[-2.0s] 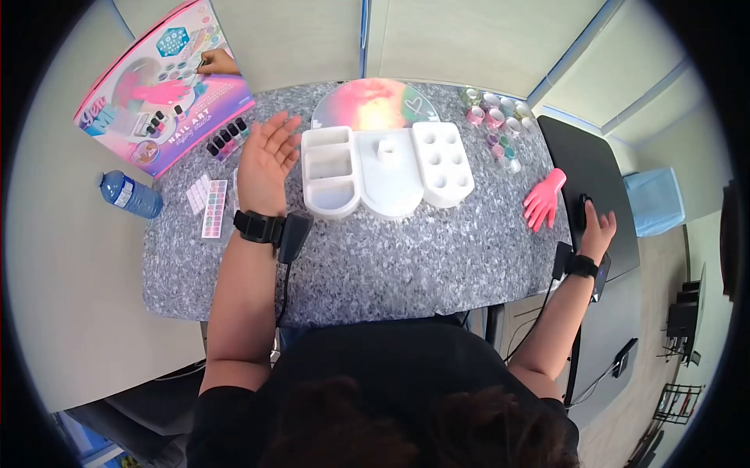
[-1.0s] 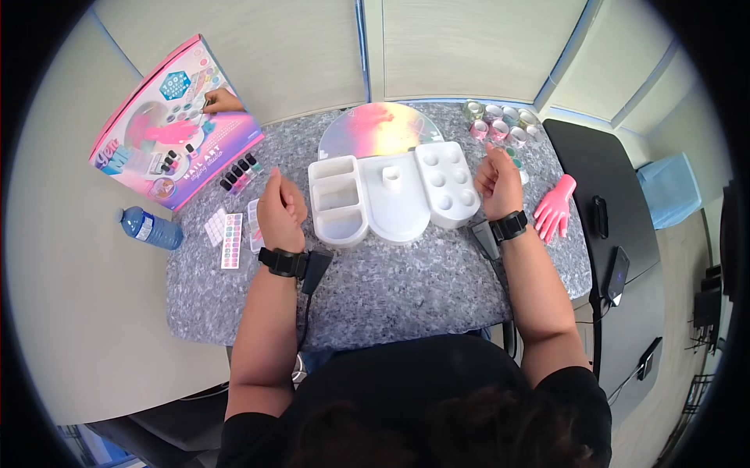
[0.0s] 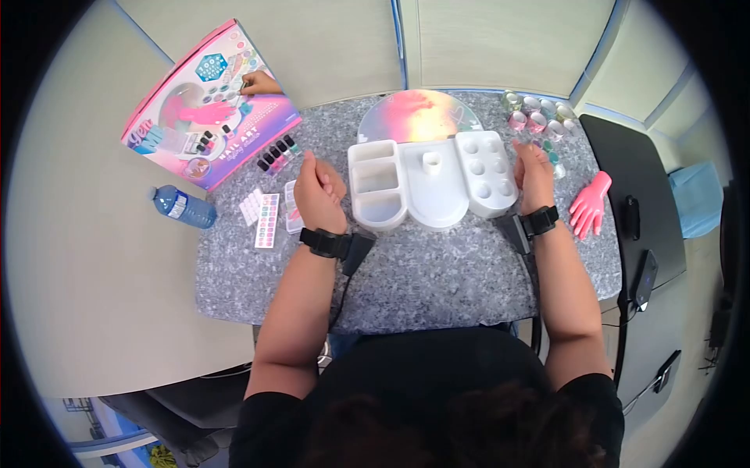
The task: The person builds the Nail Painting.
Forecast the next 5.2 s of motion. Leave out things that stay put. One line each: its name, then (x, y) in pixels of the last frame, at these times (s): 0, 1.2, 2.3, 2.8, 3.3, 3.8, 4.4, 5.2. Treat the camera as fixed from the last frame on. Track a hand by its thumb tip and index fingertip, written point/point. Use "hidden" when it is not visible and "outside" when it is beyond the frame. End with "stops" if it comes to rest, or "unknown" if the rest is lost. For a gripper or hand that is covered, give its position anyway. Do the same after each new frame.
green glitter pot: (547, 145) hidden hidden hidden (495, 142) stops
pink glitter pot: (540, 157) (540, 157) (540, 157) (540, 157) hidden hidden (476, 168) (477, 168)
left hand: (305, 148)/(319, 177) (337, 160)/(319, 152) (351, 170)/(333, 149) (344, 164)/(335, 153) (351, 170)/(346, 154) stops
right hand: (514, 138)/(524, 160) (533, 140)/(538, 130) (501, 127)/(502, 111) (532, 141)/(537, 128) (498, 150)/(495, 136) (538, 155)/(533, 141) (485, 175)/(479, 161) (486, 173)/(485, 168)

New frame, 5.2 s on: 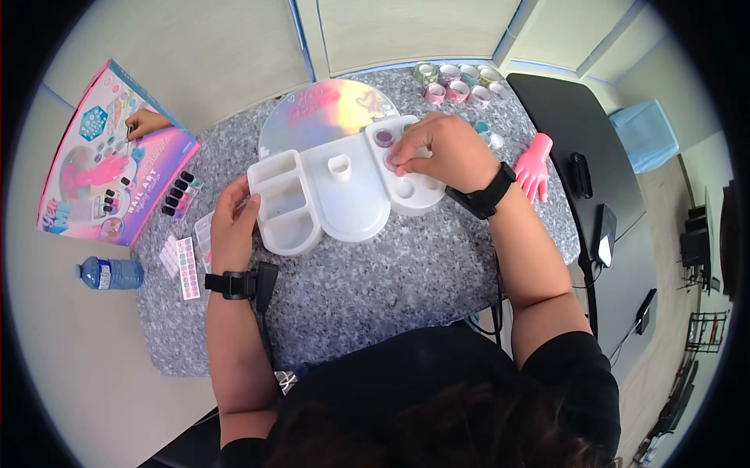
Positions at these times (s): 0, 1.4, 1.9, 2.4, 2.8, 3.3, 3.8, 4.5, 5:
silver-blue glitter pot: hidden hidden (475, 134) (407, 188) stops
white glitter pot: (496, 142) (496, 142) (496, 142) (496, 142) (496, 142) (435, 178) stops
left hand: (255, 192)/(250, 176) (256, 193)/(252, 174) (256, 195)/(251, 176) (257, 195)/(251, 176) (255, 193)/(250, 175) (257, 194)/(250, 175) (257, 193)/(250, 173) (260, 191)/(251, 173) (198, 182)/(179, 167)
right hand: (404, 164)/(402, 160) (454, 157)/(448, 131) (477, 143)/(473, 127) (415, 196)/(405, 182) (484, 134)/(486, 115) (446, 180)/(439, 164) (440, 184)/(435, 170) stops

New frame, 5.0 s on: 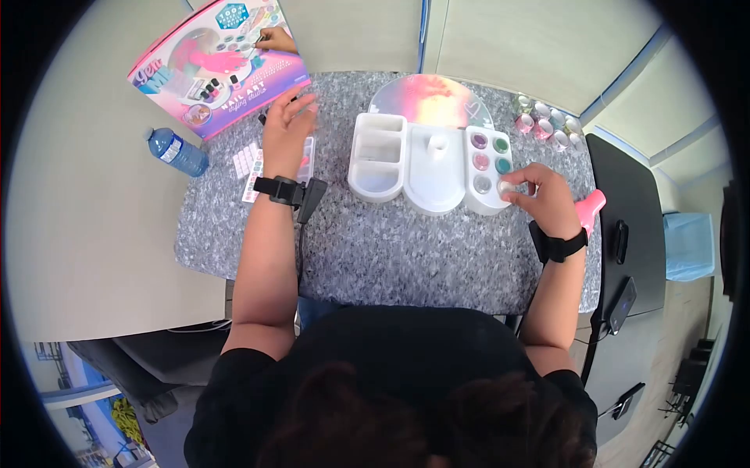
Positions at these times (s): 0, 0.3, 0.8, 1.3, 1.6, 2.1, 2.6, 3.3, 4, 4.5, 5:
purple nail polish bottle: (267, 122) (267, 122) (267, 122) (266, 122) (265, 121) (353, 152) (360, 165) stops
light pink nail polish bottle: (274, 118) (274, 118) (274, 118) (274, 118) (274, 118) (274, 118) (274, 118) (273, 118) (371, 173) stops
left hand: (313, 104)/(297, 87) (255, 104)/(237, 95) (260, 115)/(254, 111) (258, 115)/(249, 109) (264, 116)/(257, 112) (349, 147)/(350, 135) (356, 172)/(355, 154) (271, 121)/(257, 111) (369, 172)/(369, 159) (370, 171)/(368, 153) (285, 116)/(269, 112)

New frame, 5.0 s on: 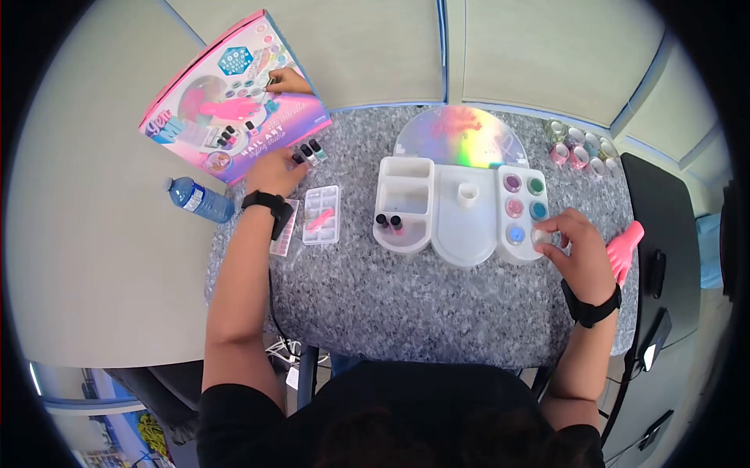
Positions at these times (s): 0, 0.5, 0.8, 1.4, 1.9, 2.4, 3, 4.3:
pink nail polish bottle: (300, 161) (404, 225) (406, 228) (407, 222) stops
pale glitter nail polish bottle: (309, 154) (309, 154) (309, 154) (309, 154) (310, 155) (415, 228) (419, 221) hidden
teal nail polish bottle: (318, 150) (318, 150) (318, 150) (318, 150) (318, 150) (318, 150) (318, 150) (398, 238)
left hand: (307, 162)/(290, 157) (403, 228)/(399, 216) (406, 230)/(400, 218) (402, 225)/(400, 199) (312, 159)/(294, 148) (409, 233)/(411, 217) (415, 228)/(414, 216) (391, 244)/(400, 231)

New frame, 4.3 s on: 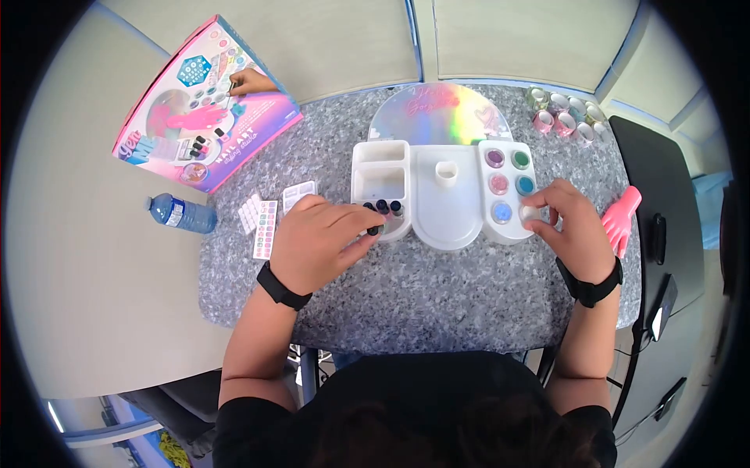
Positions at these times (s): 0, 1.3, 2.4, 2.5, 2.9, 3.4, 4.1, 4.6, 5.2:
green nail foil roll: (538, 98) (535, 97) (441, 286) (439, 289) (436, 288) (436, 288) (430, 287) (438, 280) (437, 286)
purple nail foil roll: (559, 103) hidden (467, 261) (469, 257) (436, 294) (437, 286) (428, 290) (434, 284) (437, 284)
left hand: (370, 235)/(377, 221) (418, 286)/(424, 282) (435, 287)/(439, 259) (437, 288)/(442, 258) (420, 296)/(421, 279) (410, 295)/(413, 286) (410, 292)/(410, 278) (408, 280)/(414, 281) (349, 247)/(392, 239)
right hand: (533, 223)/(531, 202) (540, 96)/(542, 98) (485, 280)/(479, 270) (490, 278)/(480, 268) (482, 299)/(471, 290) (466, 309)/(458, 302) (450, 310)/(446, 300) (448, 310)/(438, 296) (577, 113)/(583, 107)

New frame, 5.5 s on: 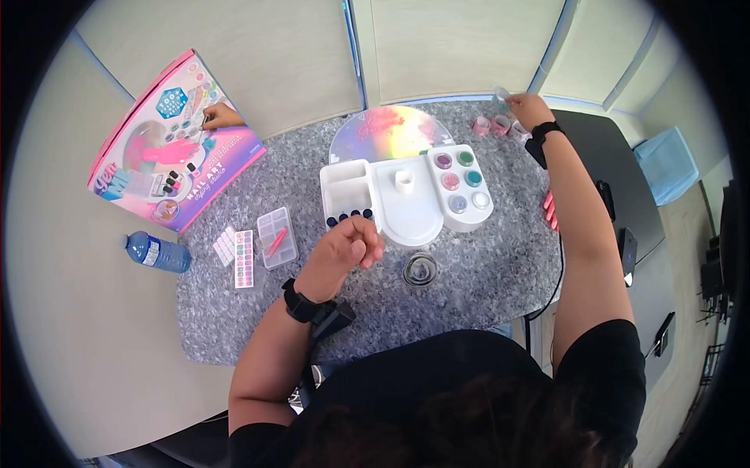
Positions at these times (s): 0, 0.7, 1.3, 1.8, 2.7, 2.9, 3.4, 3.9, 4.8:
green nail foil roll: (420, 270) (420, 270) (420, 270) (420, 270) (420, 270) (389, 288) (406, 284) stops
purple nail foil roll: (420, 268) (420, 268) (420, 268) (420, 268) (420, 268) (388, 286) (406, 282) stops
blue nail foil roll: (502, 95) (473, 271) (406, 292) (406, 284) (389, 281) (386, 286) (405, 281) stops
gold nail foil roll: hidden (481, 241) (480, 246) (480, 246) (480, 246) (480, 246) (469, 258) (427, 273) (406, 273)
left hand: (359, 241)/(371, 238) (361, 242)/(398, 252) (396, 289)/(405, 278) (383, 281)/(386, 270) (399, 301)/(390, 248) (404, 313)/(404, 252) (403, 292)/(404, 242) (412, 296)/(418, 257) (374, 295)/(376, 278)
right hand: (511, 101)/(507, 97) (490, 281)/(484, 275) (435, 295)/(426, 288) (445, 290)/(449, 280) (418, 290)/(412, 279) (414, 297)/(399, 284) (453, 276)/(449, 258) (453, 284)/(447, 275) (442, 296)/(438, 283)

